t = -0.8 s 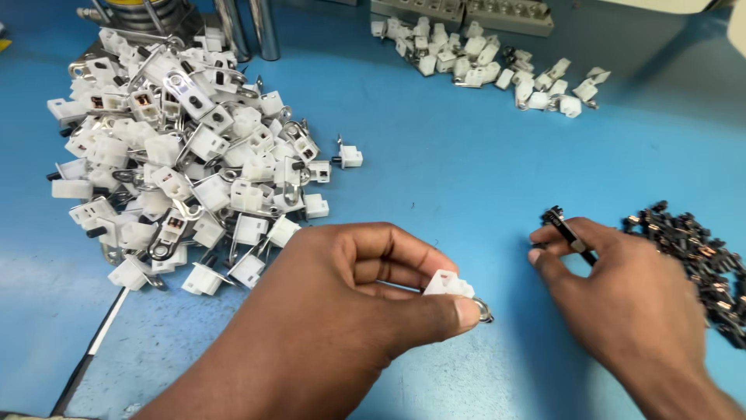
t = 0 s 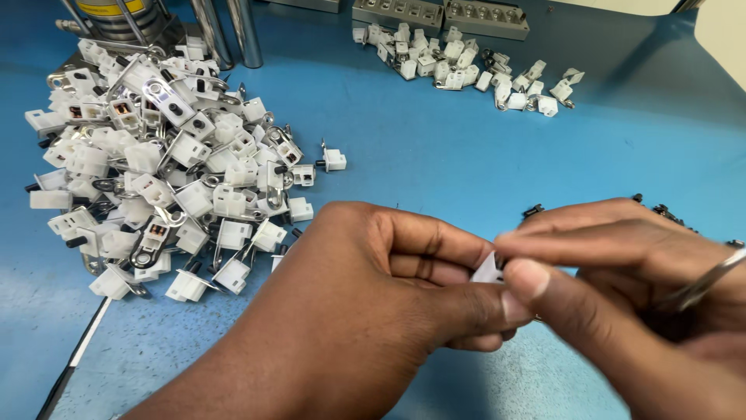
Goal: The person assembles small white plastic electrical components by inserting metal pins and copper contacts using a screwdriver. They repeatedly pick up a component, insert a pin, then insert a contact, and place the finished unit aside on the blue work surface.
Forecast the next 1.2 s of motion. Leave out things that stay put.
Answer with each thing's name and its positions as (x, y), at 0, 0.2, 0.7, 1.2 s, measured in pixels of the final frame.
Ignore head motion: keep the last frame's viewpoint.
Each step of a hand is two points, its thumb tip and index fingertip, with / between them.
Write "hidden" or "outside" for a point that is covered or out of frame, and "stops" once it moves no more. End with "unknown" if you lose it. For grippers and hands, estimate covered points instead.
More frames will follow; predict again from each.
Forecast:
metal tweezers: (705, 282) (701, 211) (613, 161) (627, 156)
left hand: (516, 304)/(507, 296) (512, 300)/(501, 287) (518, 301)/(498, 295) (526, 288)/(508, 273)
right hand: (537, 276)/(526, 262) (590, 217)/(574, 203) (655, 106)/(645, 72) (600, 168)/(583, 150)

